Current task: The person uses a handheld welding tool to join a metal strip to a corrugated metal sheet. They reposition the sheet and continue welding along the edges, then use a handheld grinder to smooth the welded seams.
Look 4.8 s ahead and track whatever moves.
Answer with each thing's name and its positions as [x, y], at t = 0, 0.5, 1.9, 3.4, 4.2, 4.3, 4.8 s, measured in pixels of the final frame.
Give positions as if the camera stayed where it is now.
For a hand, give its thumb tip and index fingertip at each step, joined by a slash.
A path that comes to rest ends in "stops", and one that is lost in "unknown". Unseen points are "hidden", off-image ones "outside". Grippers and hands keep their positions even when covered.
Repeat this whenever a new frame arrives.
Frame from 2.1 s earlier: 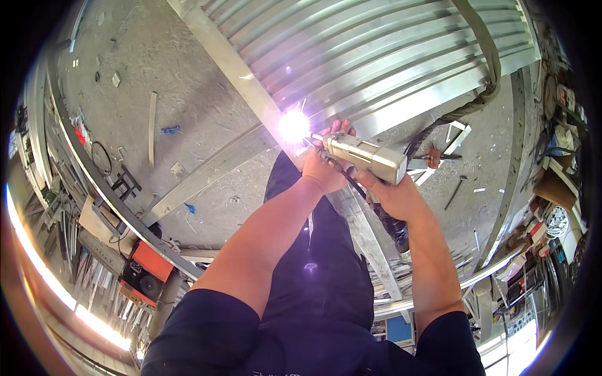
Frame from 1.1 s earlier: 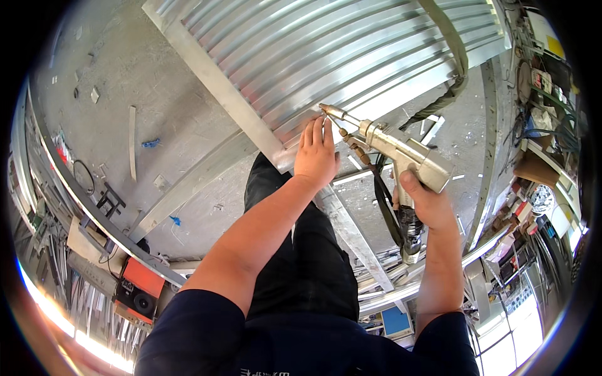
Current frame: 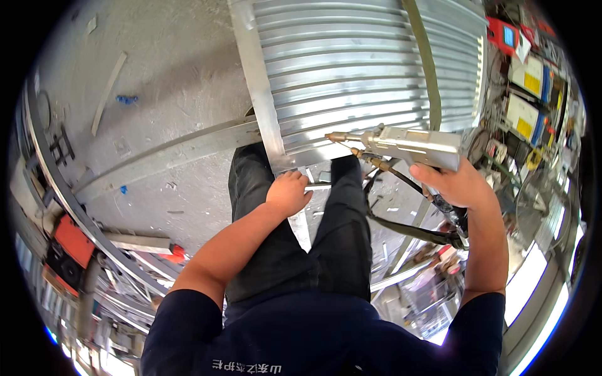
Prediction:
silver handheld laser welding gun: [414, 149] [345, 114] [327, 124] [386, 112] [382, 190] [379, 214] [368, 258]
left hand: [309, 194]/[303, 184] [337, 178]/[332, 152] [336, 156]/[336, 144] [328, 163]/[330, 144] [195, 257]/[191, 252] [167, 237]/[167, 234] [148, 257]/[150, 259]
right hand: [410, 167]/[411, 158] [354, 139]/[347, 120] [340, 145]/[330, 126] [386, 143]/[388, 130] [368, 218]/[374, 199] [362, 238]/[372, 214] [345, 282]/[368, 250]

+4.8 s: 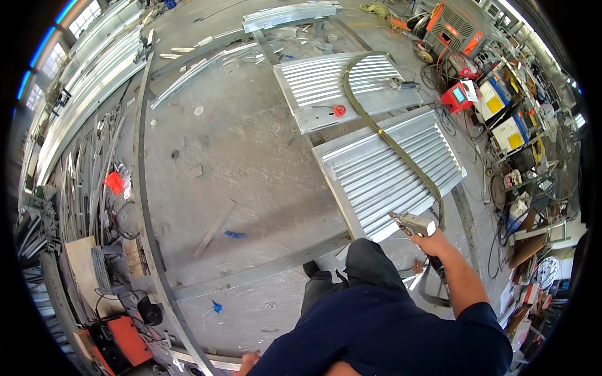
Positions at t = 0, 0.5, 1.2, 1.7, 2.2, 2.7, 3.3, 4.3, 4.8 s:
silver handheld laser welding gun: [416, 225] [392, 216] [337, 163] [353, 154] [387, 185] [359, 91] [343, 69] [316, 87] [315, 92]
left hand: [258, 346]/[259, 349] [235, 321]/[234, 323] [237, 274]/[234, 278] [201, 199]/[198, 204] [224, 122]/[220, 124] [266, 104]/[262, 106] [320, 128]/[322, 118] [338, 124]/[333, 121] [334, 122]/[333, 116]
right hand: [414, 238]/[416, 227] [390, 228]/[395, 219] [337, 170]/[343, 171] [352, 158]/[359, 162] [376, 185]/[384, 193] [351, 91]/[360, 98] [339, 70]/[344, 74] [321, 83]/[321, 87] [320, 88]/[320, 92]

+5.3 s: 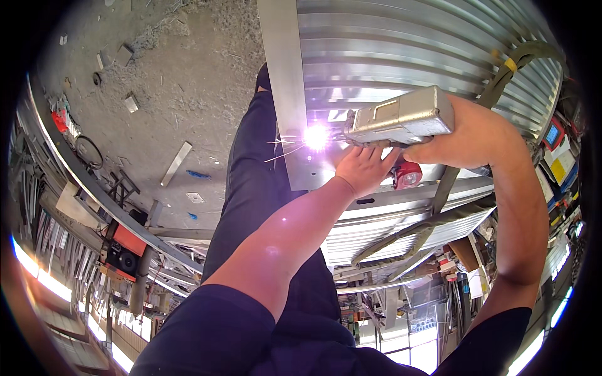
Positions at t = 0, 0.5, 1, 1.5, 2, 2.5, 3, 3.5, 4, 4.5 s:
silver handheld laser welding gun: [397, 118] [410, 120] [450, 120] [544, 202] [444, 153] [306, 129] [139, 125] [209, 4] outside outside
left hand: [384, 168]/[395, 147] [388, 173]/[395, 149] [388, 173]/[396, 143] [292, 111]/[299, 69] outside outside outside outside outside outside
right hand: [417, 159]/[407, 125] [423, 159]/[420, 124] [458, 157]/[458, 123] [517, 264]/[544, 208] [440, 224]/[419, 187] [264, 160]/[232, 136] [90, 142]/[97, 112] outside/[177, 1] outside outside

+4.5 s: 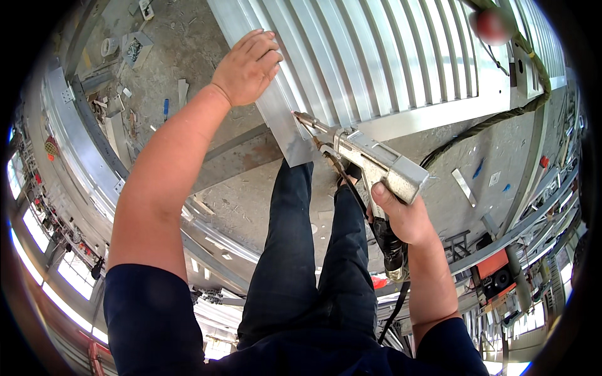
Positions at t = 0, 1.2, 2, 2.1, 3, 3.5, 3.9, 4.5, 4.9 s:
silver handheld laser welding gun: [378, 164] [378, 178] [472, 234] [493, 236] hidden outside [333, 72] [320, 74] [322, 77]
left hand: [274, 66]/[278, 58] [275, 65]/[278, 57] [284, 102]/[268, 79] [298, 124]/[278, 102] [414, 126]/[395, 98] [382, 72]/[333, 84] [398, 72]/[346, 79] [400, 69]/[342, 74] unknown
right hand: [371, 186]/[365, 172] [373, 198]/[367, 183] [471, 272]/[455, 228] [489, 277]/[471, 234] unknown

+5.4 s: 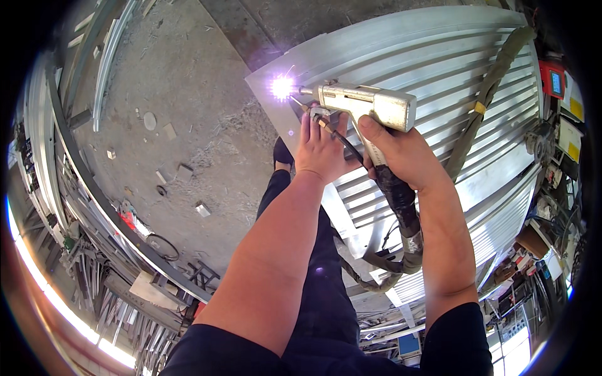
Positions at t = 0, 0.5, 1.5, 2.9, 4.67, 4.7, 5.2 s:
silver handheld laser welding gun: [365, 106] [383, 116] [373, 119] [403, 162] [383, 146] [384, 146] [398, 161]
left hand: [357, 161]/[340, 113] [359, 161]/[346, 117] [358, 164]/[351, 123] [368, 179]/[359, 142] [365, 171]/[359, 145] stops
right hand: [359, 117]/[361, 137] [380, 129]/[379, 150] [369, 132]/[367, 148] [397, 182]/[392, 183] [378, 166]/[375, 171] [378, 167]/[375, 172] [393, 180]/[390, 184]

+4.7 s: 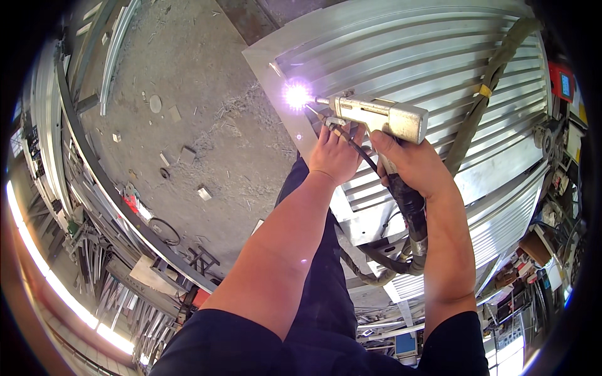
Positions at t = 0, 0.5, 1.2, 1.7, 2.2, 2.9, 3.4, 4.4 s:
silver handheld laser welding gun: [378, 117] [394, 133] [385, 132] [385, 136] [417, 161] [395, 149] [389, 151] [403, 165]
left hand: [364, 152]/[358, 125] [366, 149]/[361, 124] [366, 154]/[359, 128] [365, 152]/[360, 126] [367, 149]/[359, 117] [375, 189]/[371, 150] [373, 188]/[370, 153] [375, 193]/[370, 157]
right hand: [371, 137]/[370, 145] [387, 151]/[386, 160] [376, 150]/[378, 159] [378, 154]/[377, 160] [415, 178]/[406, 184] [391, 163]/[387, 179] [382, 166]/[384, 179] [398, 182]/[396, 189]

